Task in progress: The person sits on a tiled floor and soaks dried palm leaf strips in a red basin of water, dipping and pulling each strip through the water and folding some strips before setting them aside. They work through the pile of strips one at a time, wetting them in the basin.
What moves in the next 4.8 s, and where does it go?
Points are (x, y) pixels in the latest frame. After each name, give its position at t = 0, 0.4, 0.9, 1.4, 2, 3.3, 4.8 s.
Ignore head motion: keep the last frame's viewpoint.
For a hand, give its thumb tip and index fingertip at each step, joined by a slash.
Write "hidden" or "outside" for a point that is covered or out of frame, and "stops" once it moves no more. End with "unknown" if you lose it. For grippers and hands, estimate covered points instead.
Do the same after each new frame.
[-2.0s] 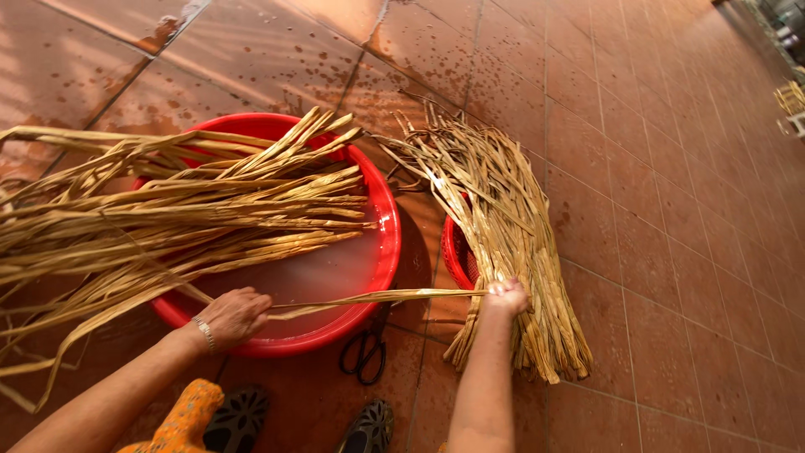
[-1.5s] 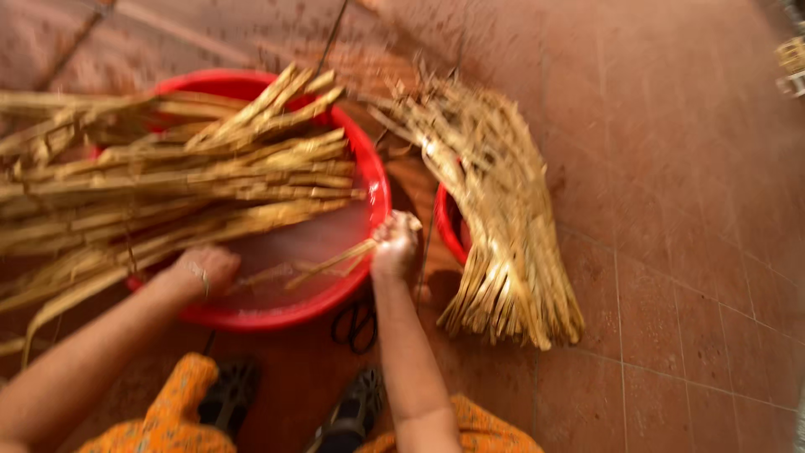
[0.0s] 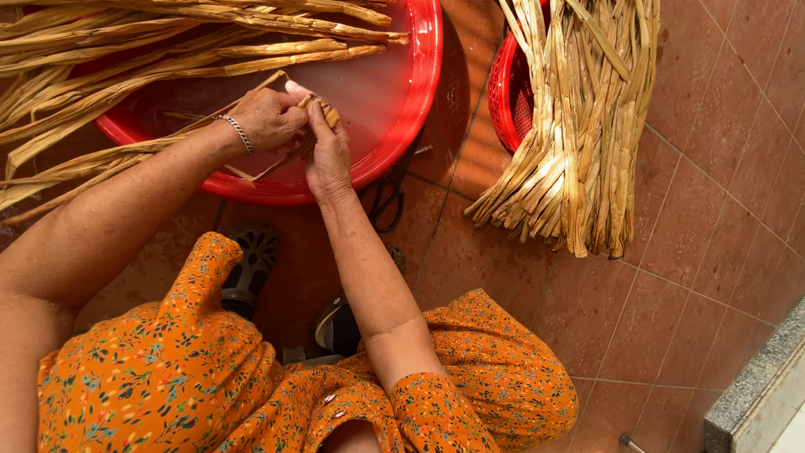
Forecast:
small bunch of dried palm leaf strips: (214, 122) (221, 124) (318, 140) (340, 148) (331, 132) (277, 155) (260, 149)
left hand: (305, 108)/(298, 124) (310, 130)/(296, 137) (310, 149)/(297, 153) (285, 163)/(270, 161) (242, 145)/(235, 137) (245, 106)/(254, 86) (313, 129)/(313, 137)
right hand: (318, 103)/(303, 94) (337, 104)/(328, 104) (442, 92)/(434, 90) (544, 119)/(543, 111) (611, 145)/(615, 132) (344, 71)/(343, 74) (377, 82)/(366, 87)

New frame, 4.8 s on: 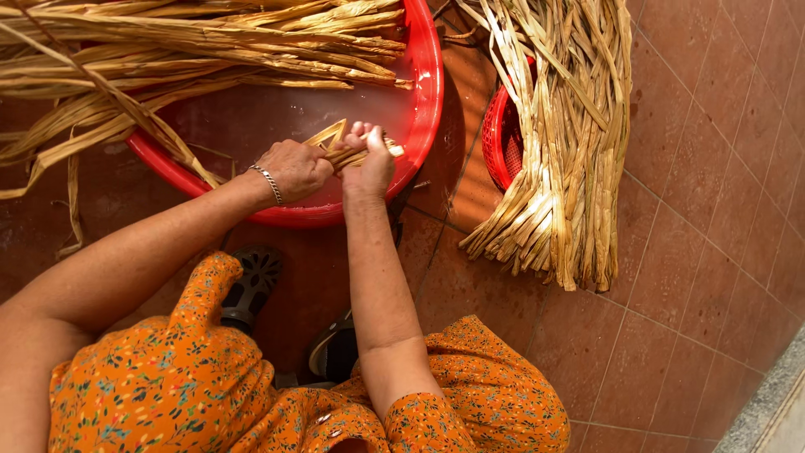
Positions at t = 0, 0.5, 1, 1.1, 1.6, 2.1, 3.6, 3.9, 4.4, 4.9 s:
small bunch of dried palm leaf strips: (270, 176) (310, 167) (311, 150) (308, 145) (284, 158) (310, 180) (236, 154) (245, 157) (320, 173) (325, 177)
left hand: (322, 161)/(320, 168) (308, 183)/(300, 183) (236, 160)/(232, 158) (232, 153)/(232, 145) (268, 123)/(262, 122) (288, 156)/(294, 146) (323, 141)/(317, 166) (313, 161)/(310, 183) (304, 180)/(305, 187) (255, 182)/(258, 183)
right hand: (382, 122)/(372, 126) (479, 132)/(467, 133) (560, 164)/(554, 161) (567, 156)/(556, 155) (383, 121)/(364, 127) (363, 120)/(356, 118) (343, 121)/(323, 121) (380, 123)/(366, 128) (478, 126)/(466, 131) (572, 171)/(564, 169)

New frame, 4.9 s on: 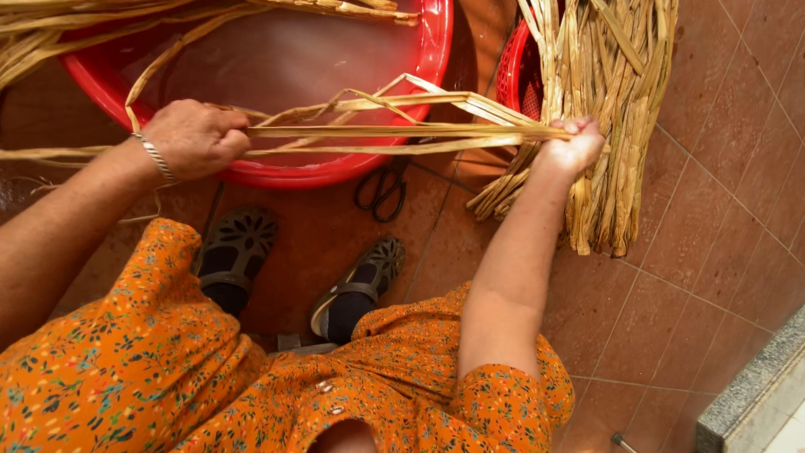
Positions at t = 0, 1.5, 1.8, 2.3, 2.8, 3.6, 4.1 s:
small bunch of dried palm leaf strips: (321, 131) (268, 116) (249, 124) (237, 127) (288, 114) (308, 108) (301, 93)
left hand: (242, 137)/(247, 138) (237, 100)/(237, 69) (289, 79)/(290, 82) (288, 84)/(296, 103) (274, 115)/(270, 132) (177, 98)/(184, 98) (239, 111)/(243, 80)
right hand: (597, 123)/(588, 120) (333, 69)/(332, 45) (318, 72)/(314, 45) (313, 68)/(303, 70) (447, 63)/(434, 67) (600, 106)/(591, 107) (491, 31)/(493, 23)

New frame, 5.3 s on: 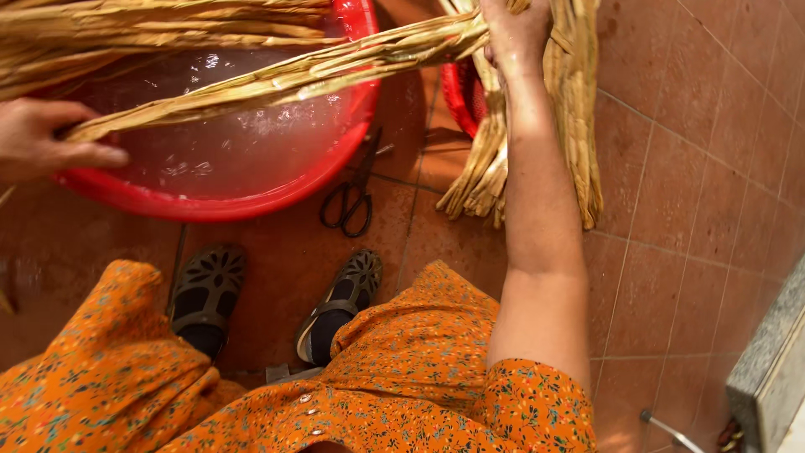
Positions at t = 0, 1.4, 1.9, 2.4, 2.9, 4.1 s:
small bunch of dried palm leaf strips: (258, 86) (575, 111) (577, 141) (560, 65) stops
large bundle of dried palm leaf strips: (126, 28) (126, 28) (126, 28) (68, 31) (51, 48) (193, 57)
left hand: (128, 163)/(112, 135) (310, 64)/(308, 13) unknown
right hand: outside (614, 181)/(604, 175) (585, 205)/(600, 216) (544, 140)/(556, 137) (275, 160)/(268, 125) (238, 114)/(247, 106)

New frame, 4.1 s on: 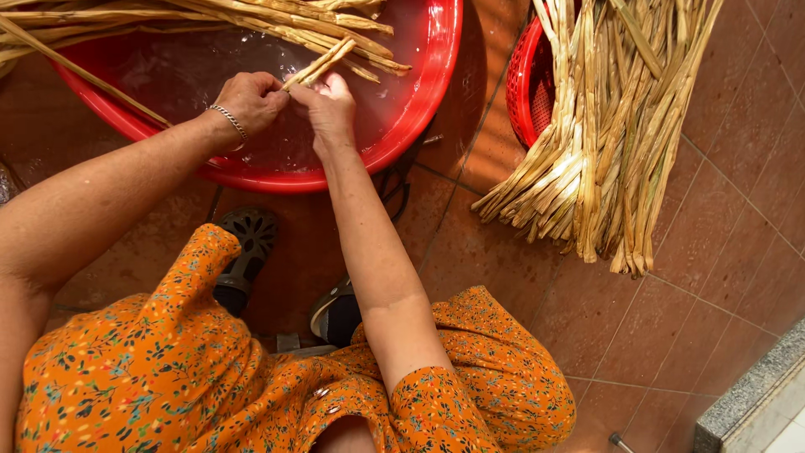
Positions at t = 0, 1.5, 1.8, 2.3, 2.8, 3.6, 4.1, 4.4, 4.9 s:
long dried palm leaf strip: (170, 126) (154, 116) (152, 99) (137, 121) (134, 119) (171, 141) (174, 143) (172, 144) (159, 126)
left hand: (290, 92)/(285, 97) (251, 91)/(257, 85) (254, 76)/(260, 67) (265, 106)/(266, 114) (264, 111)/(260, 104) (302, 131)/(300, 119) (289, 109)/(291, 109) (287, 108)/(297, 89) (295, 105)/(302, 95)
right hand: (294, 75)/(304, 67) (331, 92)/(332, 79) (310, 117)/(305, 101) (308, 113)/(305, 109) (312, 118)/(306, 116) (307, 126)/(306, 125) (306, 121)/(307, 117) (332, 101)/(330, 89) (346, 83)/(343, 82)

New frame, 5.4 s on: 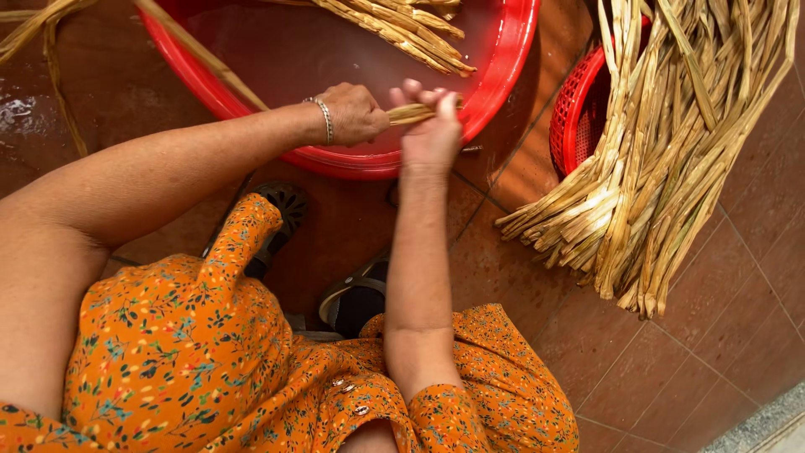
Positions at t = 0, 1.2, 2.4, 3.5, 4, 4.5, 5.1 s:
long dried palm leaf strip: (264, 109) (279, 110) (249, 72) (301, 64) (291, 50) (312, 79) (359, 53)
long dried palm leaf strip: hidden hidden hidden (283, 36) (274, 35) (283, 90) (279, 121)
left hand: (385, 115)/(368, 137) (365, 134)/(346, 134) (249, 88)/(254, 84) (420, 95)/(398, 107) (410, 132)/(387, 132) (388, 140)/(369, 135) (354, 153)/(342, 149)
right hand: (452, 92)/(433, 95) (640, 161)/(636, 154) (490, 69)/(492, 60) (442, 83)/(430, 63) (502, 106)/(493, 105) (583, 136)/(580, 129) (640, 200)/(641, 181)

